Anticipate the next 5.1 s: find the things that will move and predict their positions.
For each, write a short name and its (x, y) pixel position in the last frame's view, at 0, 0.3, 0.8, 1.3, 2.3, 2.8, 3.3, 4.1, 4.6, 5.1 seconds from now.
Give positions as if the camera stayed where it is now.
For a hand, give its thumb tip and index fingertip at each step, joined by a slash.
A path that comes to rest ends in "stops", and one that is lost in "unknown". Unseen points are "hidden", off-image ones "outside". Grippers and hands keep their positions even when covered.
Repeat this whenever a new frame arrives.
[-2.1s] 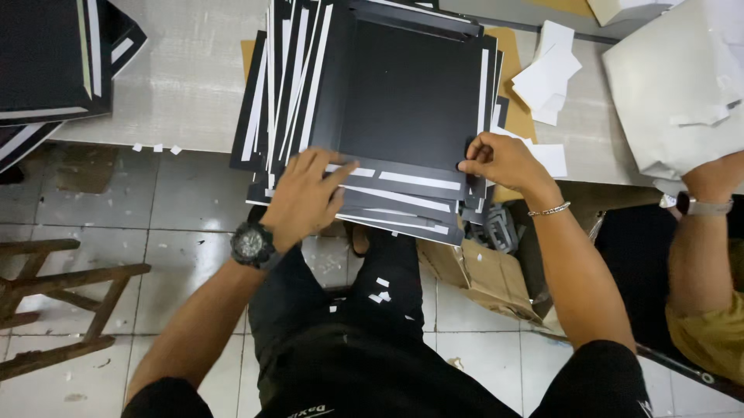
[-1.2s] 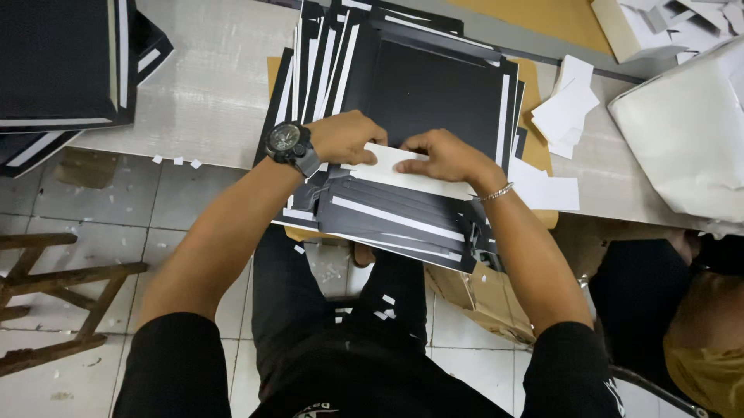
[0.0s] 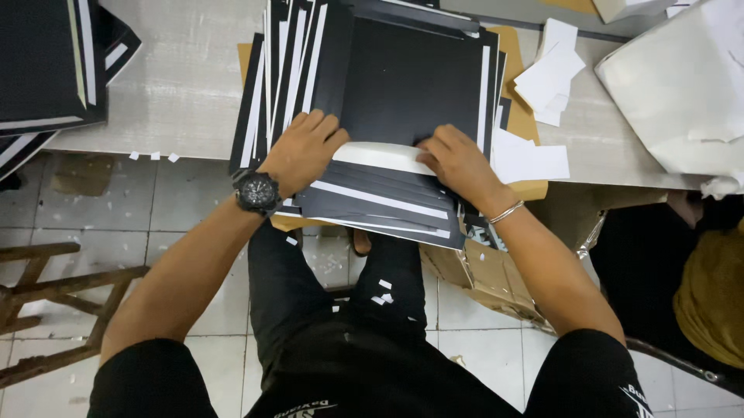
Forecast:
black cardboard box blank with white tape strips: (409, 88) (411, 86) (407, 90) (392, 88) (407, 89) (409, 93) (411, 99) (373, 118) (407, 138) (384, 125)
left hand: (338, 143)/(343, 137) (347, 138)/(362, 130) (350, 174)/(360, 155) (369, 188)/(383, 166) (364, 185)/(383, 165) (360, 187)/(382, 170) (349, 169)/(353, 148) (379, 212)/(389, 183) (389, 205)/(388, 201) (338, 225)/(347, 170)
right hand: (415, 157)/(425, 148) (424, 155)/(427, 143) (422, 189)/(418, 172) (379, 152)/(398, 136) (436, 164)/(458, 151) (459, 166)/(480, 158) (510, 181)/(509, 153) (446, 179)/(455, 146) (513, 156)/(494, 140) (410, 204)/(394, 187)

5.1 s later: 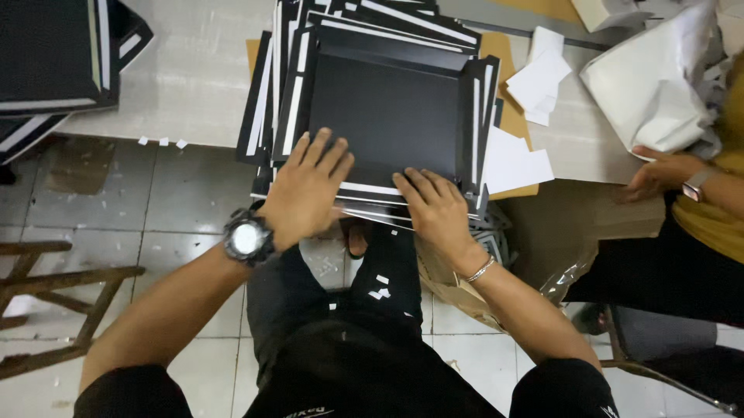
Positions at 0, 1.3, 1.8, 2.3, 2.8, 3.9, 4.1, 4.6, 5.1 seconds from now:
black cardboard box blank with white tape strips: (386, 116) (397, 101) (394, 102) (396, 105) (383, 103) (396, 106) stops
left hand: (339, 213)/(349, 159) (350, 142)/(377, 100) (362, 146)/(372, 121) (346, 151)/(356, 105) (345, 150)/(346, 132) (375, 139)/(377, 138) (380, 149)/(378, 137) (378, 145)/(375, 153) (377, 162)/(378, 163)
right hand: (409, 193)/(394, 176) (416, 156)/(436, 107) (377, 201)/(381, 155) (428, 170)/(431, 147) (371, 156)/(369, 132) (414, 155)/(424, 144) (418, 159)/(430, 148) (430, 161)/(431, 151) (443, 166)/(446, 164)

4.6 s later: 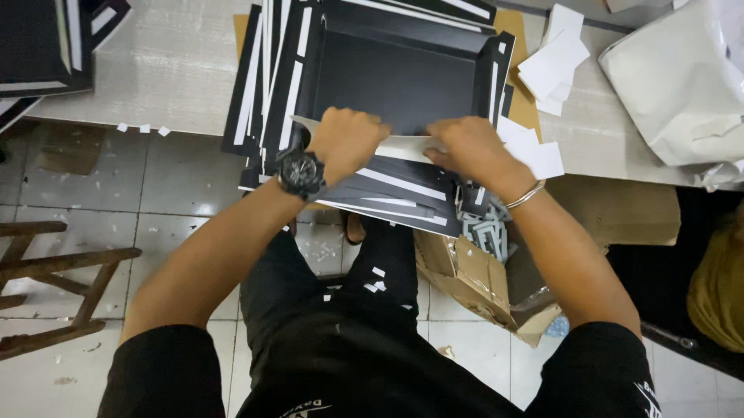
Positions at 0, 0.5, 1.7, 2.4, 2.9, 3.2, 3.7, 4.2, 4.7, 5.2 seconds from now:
left hand: (375, 136)/(371, 144) (374, 154)/(374, 155) (370, 195)/(382, 158) (365, 195)/(376, 160) (367, 201)/(380, 157) (366, 200)/(382, 158) (345, 167)/(351, 141) (341, 133)/(353, 120) (342, 121)/(348, 110) (339, 123)/(338, 117)
right hand: (430, 154)/(432, 142) (444, 159)/(447, 157) (409, 157)/(420, 149) (308, 128)/(326, 116) (428, 160)/(450, 153) (459, 166)/(483, 158) (450, 158)/(462, 134) (398, 151)/(407, 137) (375, 129)/(375, 121) (409, 131)/(412, 125)

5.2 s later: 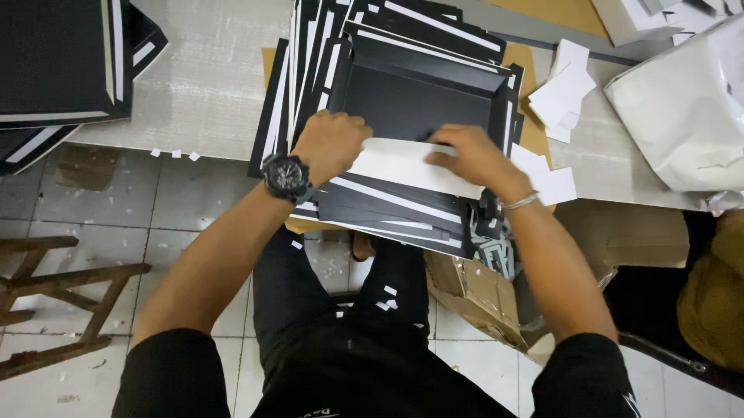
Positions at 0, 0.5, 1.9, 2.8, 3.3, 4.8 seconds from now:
left hand: (358, 149)/(358, 143) (400, 158)/(408, 140) (354, 145)/(359, 135) (349, 158)/(352, 160) (361, 173)/(374, 157) (386, 199)/(398, 175)
right hand: (427, 158)/(430, 152) (440, 167)/(444, 155) (425, 161)/(424, 148) (405, 171)/(389, 155) (410, 207)/(415, 168) (429, 172)/(452, 161)

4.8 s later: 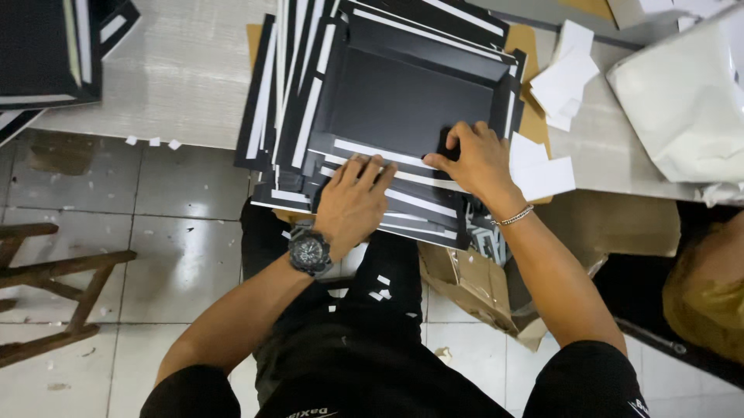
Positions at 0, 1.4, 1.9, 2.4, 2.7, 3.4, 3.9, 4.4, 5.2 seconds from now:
black cardboard box blank with white tape strips: (409, 109) (418, 115) (413, 111) (376, 165) (316, 170) (336, 128) (338, 127) (347, 130) (347, 120)
left hand: (382, 190)/(395, 166) (422, 188)/(415, 157) (429, 179)/(455, 163) (432, 215)/(470, 192) (405, 181)/(433, 160) (422, 191)/(436, 180) (427, 194)/(437, 183) (431, 200)/(440, 188) (266, 186)/(233, 178)
right hand: (427, 161)/(451, 150) (511, 194)/(510, 181) (519, 194)/(519, 177) (521, 194)/(501, 173) (451, 190)/(462, 171) (435, 191)/(451, 189) (435, 192)/(451, 189) (440, 196)/(439, 196) (443, 196)/(441, 201)

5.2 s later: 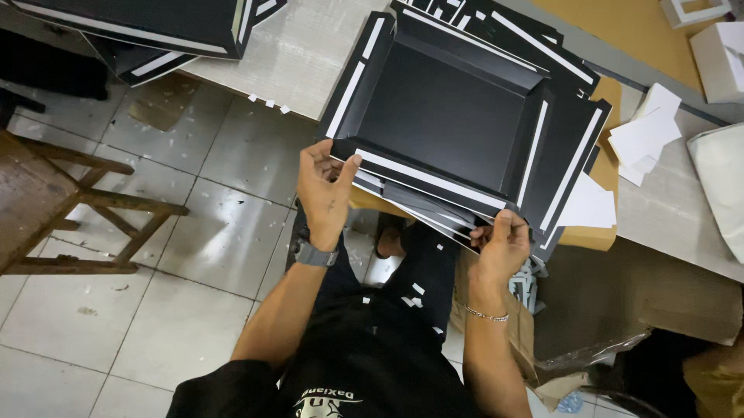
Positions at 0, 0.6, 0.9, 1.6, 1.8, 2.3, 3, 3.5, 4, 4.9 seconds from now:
black cardboard box blank with white tape strips: (439, 118) (441, 118) (445, 119) (487, 124) (509, 110) (537, 114) (527, 105) (418, 161) (167, 343) (246, 323)
left hand: (355, 157)/(328, 144) (351, 154)/(336, 151) (335, 148)/(339, 157) (524, 161)/(555, 142) (562, 138)/(586, 129) (604, 168)/(629, 152) (579, 171)/(610, 139) (463, 239)/(497, 197) (87, 302)/(69, 271) (232, 332)/(234, 316)
right hand: (506, 212)/(502, 216) (505, 213)/(499, 218) (503, 213)/(500, 220) (602, 206)/(601, 199) (649, 214)/(682, 228) (617, 165)/(628, 170) (595, 158)/(607, 155) (469, 183)/(487, 166) (199, 247)/(222, 262) (264, 316)/(265, 303)

